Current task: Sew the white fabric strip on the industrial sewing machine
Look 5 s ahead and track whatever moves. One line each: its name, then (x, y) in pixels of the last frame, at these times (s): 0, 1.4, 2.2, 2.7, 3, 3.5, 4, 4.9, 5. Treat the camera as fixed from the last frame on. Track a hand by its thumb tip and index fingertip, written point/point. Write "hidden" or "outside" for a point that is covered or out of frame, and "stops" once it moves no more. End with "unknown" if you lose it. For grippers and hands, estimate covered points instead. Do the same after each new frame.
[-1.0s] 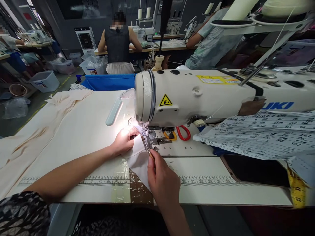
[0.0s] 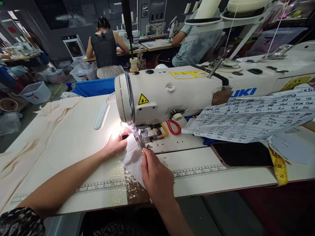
white fabric piece: (133, 157) (134, 164) (139, 177) (139, 174) (139, 171) (138, 165) (135, 159) (136, 151) (136, 149)
wooden-handled awl: (143, 151) (148, 170) (151, 182) (148, 171) (146, 168) (143, 165) (140, 160) (162, 168) (162, 168)
left hand: (133, 138)/(132, 140) (129, 142)/(136, 143) (131, 155)/(139, 144) (134, 154)/(138, 143) (134, 156)/(138, 144) (135, 160)/(139, 147) (131, 149)/(136, 140) (135, 156)/(139, 147) (134, 157)/(138, 148)
right hand: (147, 156)/(143, 150) (149, 171)/(146, 162) (154, 188)/(150, 177) (152, 176)/(147, 168) (150, 172)/(146, 164) (147, 170)/(142, 160) (143, 163)/(139, 157) (156, 168)/(154, 163) (157, 167)/(155, 163)

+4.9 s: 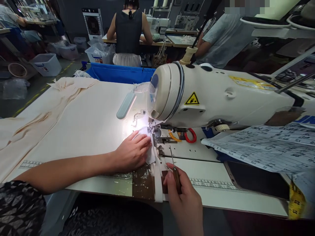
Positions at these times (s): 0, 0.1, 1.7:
white fabric piece: (149, 148) (149, 147) (150, 142)
wooden-handled awl: (175, 173) (175, 173) (151, 164)
left hand: (147, 153)/(151, 145) (146, 154)/(151, 146) (146, 147)/(144, 146)
right hand: (170, 171)/(166, 165) (171, 171)/(166, 165) (147, 159)/(146, 152)

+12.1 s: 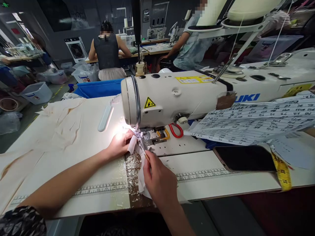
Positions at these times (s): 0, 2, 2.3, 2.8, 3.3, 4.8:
white fabric piece: (141, 164) (155, 189) (153, 187) (149, 200) (147, 191) (141, 175)
wooden-handled awl: (146, 156) hidden hidden hidden (160, 180) (152, 164)
left hand: (136, 141)/(135, 143) (133, 155)/(141, 148) (130, 152)/(141, 144) (133, 152)/(141, 146) (131, 148)/(140, 147) (133, 147)/(137, 144)

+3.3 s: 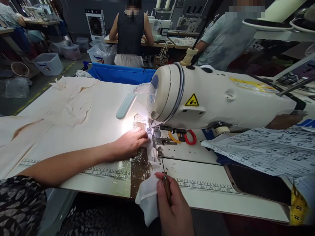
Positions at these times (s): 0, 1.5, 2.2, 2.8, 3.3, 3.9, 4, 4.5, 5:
white fabric piece: (150, 187) (146, 170) (127, 172) (133, 168) (130, 170) (138, 166) (142, 162) (143, 155) (143, 154)
wooden-handled awl: (166, 181) (161, 163) (129, 176) (146, 171) (139, 163) (151, 177) (158, 171) (157, 156) (157, 155)
left hand: (141, 142)/(149, 143) (143, 142)/(146, 139) (146, 144)/(147, 140) (145, 144)/(149, 140) (144, 145)/(147, 139) (146, 136)/(145, 138) (147, 137)/(145, 138) stops
right hand: (158, 181)/(155, 174) (156, 161)/(153, 158) (131, 180)/(123, 169) (144, 172)/(136, 162) (137, 163)/(130, 156) (150, 181)/(144, 168) (156, 174)/(153, 163) (161, 160)/(155, 152) (162, 159)/(155, 151)

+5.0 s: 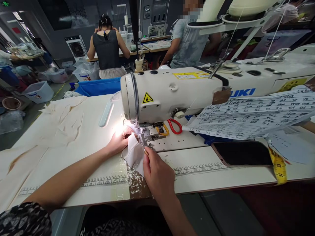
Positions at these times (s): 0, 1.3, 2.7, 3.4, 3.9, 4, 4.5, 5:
white fabric piece: (135, 154) (136, 153) (141, 176) (143, 176) (142, 172) (141, 170) (139, 164) (135, 155)
wooden-handled awl: (146, 151) (146, 149) (157, 181) (152, 171) (149, 167) (147, 165) (145, 161) (143, 158)
left hand: (137, 136)/(134, 140) (136, 138)/(136, 138) (134, 150)/(142, 145) (138, 151)/(141, 141) (139, 155)/(141, 143) (139, 156)/(141, 144) (138, 154)/(140, 143) (132, 145)/(137, 140)
right hand: (150, 154)/(145, 148) (150, 153)/(145, 148) (157, 189)/(154, 176) (157, 177)/(152, 169) (154, 171)/(148, 164) (153, 171)/(147, 164) (150, 165)/(144, 160) (145, 161)/(141, 157)

